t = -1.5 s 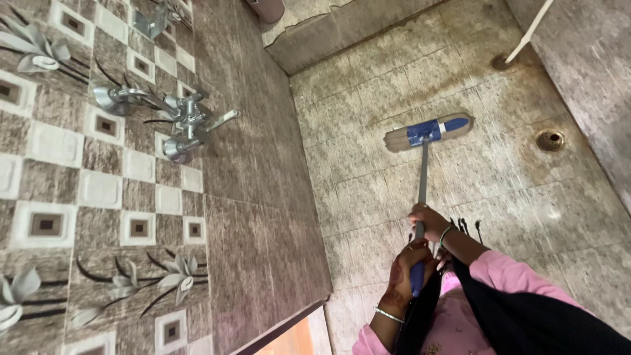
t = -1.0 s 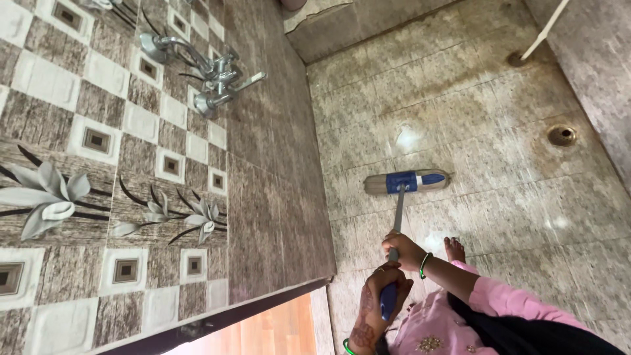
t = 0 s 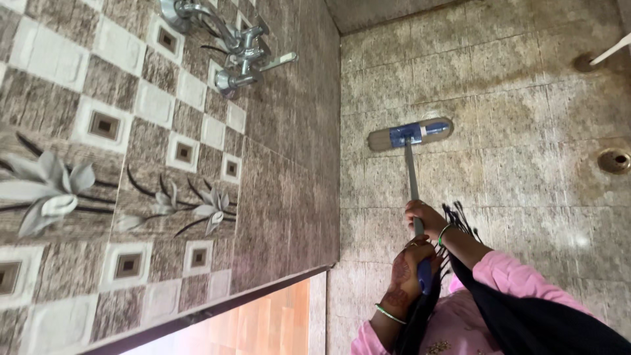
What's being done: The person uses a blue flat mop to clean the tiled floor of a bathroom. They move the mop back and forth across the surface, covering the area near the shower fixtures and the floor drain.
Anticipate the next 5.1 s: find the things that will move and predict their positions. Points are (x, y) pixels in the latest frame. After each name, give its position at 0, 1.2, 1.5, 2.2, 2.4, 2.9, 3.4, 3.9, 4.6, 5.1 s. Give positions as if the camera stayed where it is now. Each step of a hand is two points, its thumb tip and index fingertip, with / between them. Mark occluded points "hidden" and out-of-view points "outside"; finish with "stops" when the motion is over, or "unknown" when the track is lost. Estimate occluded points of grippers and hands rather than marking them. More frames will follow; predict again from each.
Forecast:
blue flat mop with grey handle: (408, 141) (359, 137) (374, 167) (410, 190) (408, 152) (418, 152) (444, 221) (453, 124) (475, 202) (488, 179)
left hand: (442, 260)/(434, 260) (405, 218)/(397, 219) (411, 260)/(404, 262) (420, 283)/(413, 279) (428, 252)/(422, 247) (435, 268)/(433, 256) (433, 329)/(424, 313) (450, 230)/(441, 226) (445, 300)/(432, 297) (462, 274)/(457, 265)
right hand: (411, 225)/(412, 223) (371, 195)/(375, 194) (384, 228)/(391, 231) (394, 244)/(398, 245) (401, 220)/(402, 221) (411, 228)/(411, 224) (406, 274)/(413, 270) (425, 204)/(431, 195) (421, 252)/(426, 251) (438, 238)/(442, 234)

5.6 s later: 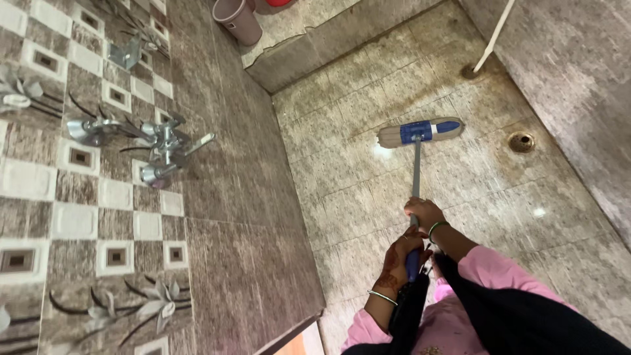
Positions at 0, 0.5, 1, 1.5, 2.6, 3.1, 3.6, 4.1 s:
blue flat mop with grey handle: (417, 138) (432, 218) (438, 162) (437, 142) (457, 136) (459, 174) (468, 210) (482, 130)
left hand: (429, 250)/(425, 244) (435, 340)/(426, 330) (442, 268)/(431, 263) (450, 259)/(450, 253) (473, 247)/(461, 245) (467, 293)/(463, 285) (472, 325)/(467, 324) (480, 240)/(469, 238)
right hand: (414, 222)/(413, 216) (415, 278)/(415, 273) (418, 231)/(425, 229) (433, 227)/(432, 218) (444, 220)/(448, 210) (438, 252)/(440, 243) (439, 274)/(445, 271) (453, 210)/(458, 202)

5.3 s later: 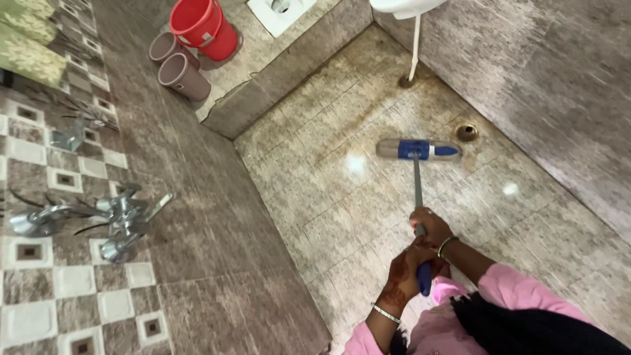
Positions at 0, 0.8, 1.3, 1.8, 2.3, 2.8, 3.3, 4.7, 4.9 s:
blue flat mop with grey handle: (416, 156) (411, 207) (387, 208) (374, 148) (369, 238) (345, 202) (329, 169) (289, 193) (298, 222)
left hand: (441, 264)/(439, 258) (438, 335)/(431, 325) (414, 313)/(408, 304) (410, 257)/(403, 256) outside (393, 304)/(383, 303) (383, 269)/(374, 268) (352, 271)/(344, 273) (357, 311)/(350, 313)
right hand: (416, 234)/(419, 226) (412, 286)/(417, 279) (393, 275)/(399, 270) (390, 226)/(390, 223) (389, 305)/(389, 300) (372, 267)/(373, 266) (366, 240)/(364, 236) (335, 243)/(328, 233) (354, 276)/(351, 271)

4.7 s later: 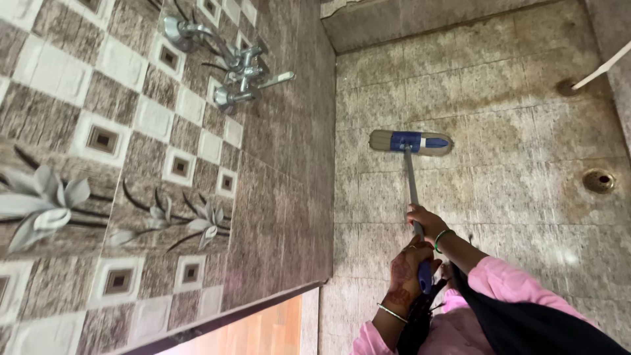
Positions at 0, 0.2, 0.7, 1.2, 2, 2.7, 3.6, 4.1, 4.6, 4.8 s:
blue flat mop with grey handle: (407, 147) (403, 181) (383, 250) (369, 163) (400, 244) (401, 145) (421, 232) (425, 142) (440, 204) (442, 250)
left hand: (440, 261)/(431, 258) (432, 300)/(422, 296) (414, 354)/outside (411, 259)/(401, 263) outside/(403, 341) (421, 253)/(413, 254) (421, 332)/(411, 316) (434, 250)/(426, 249) (426, 327)/(415, 321) outside/(405, 354)
right hand: (406, 219)/(406, 206) (410, 259)/(411, 253) (388, 302)/(388, 295) (384, 241)/(387, 230) (390, 299)/(396, 294) (408, 233)/(402, 217) (400, 282)/(403, 281) (419, 224)/(416, 219) (409, 267)/(409, 266) (398, 298)/(404, 295)

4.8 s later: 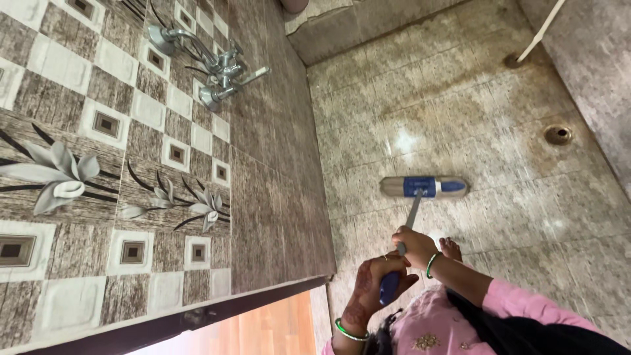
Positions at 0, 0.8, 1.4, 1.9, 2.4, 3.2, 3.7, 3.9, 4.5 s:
blue flat mop with grey handle: (419, 192) (420, 112) (442, 186) (448, 126) (453, 124) (467, 139) (476, 111) (477, 148) (488, 151)
left hand: (415, 282)/(401, 277) (438, 206)/(431, 206) (442, 286)/(432, 278) (444, 224)/(434, 222) (453, 227)/(453, 222) (462, 234)/(453, 232) (467, 215)/(468, 215) (465, 246)/(456, 239) (469, 250)/(459, 244)
right hand: (394, 252)/(399, 248) (418, 196)/(420, 187) (421, 252)/(423, 248) (426, 203)/(426, 198) (437, 210)/(438, 201) (438, 215)/(442, 211) (448, 200)/(453, 192) (440, 223)/(444, 216) (448, 222)/(451, 220)

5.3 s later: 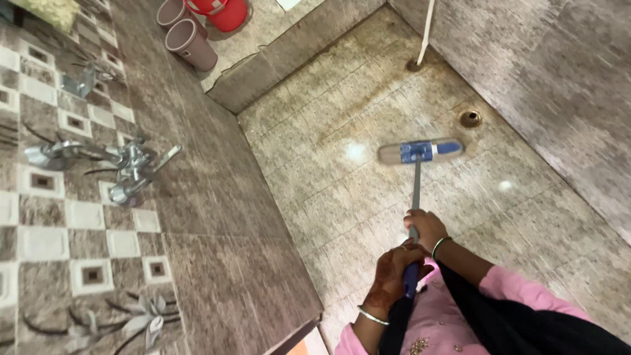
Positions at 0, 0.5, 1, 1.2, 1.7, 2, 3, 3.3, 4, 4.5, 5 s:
blue flat mop with grey handle: (418, 157) (421, 177) (424, 108) (424, 114) (391, 195) (373, 156) (346, 216) (325, 194) (300, 171) (295, 234) (262, 176)
left hand: (430, 266)/(427, 259) (432, 294)/(419, 290) (427, 220)/(423, 216) (430, 234)/(431, 231) (413, 322)/(403, 319) (402, 275)/(393, 276) (373, 342)/(366, 342) (354, 297)/(348, 300) (350, 265)/(344, 264) (344, 341)/(337, 342) (330, 237)/(325, 242)
right hand: (407, 239)/(412, 229) (409, 251)/(413, 247) (417, 198)/(413, 191) (413, 209)/(412, 200) (390, 278)/(391, 276) (384, 240)/(383, 240) (363, 296)/(362, 293) (352, 264)/(349, 265) (345, 238)/(343, 235) (344, 296)/(339, 294) (319, 225)/(315, 221)

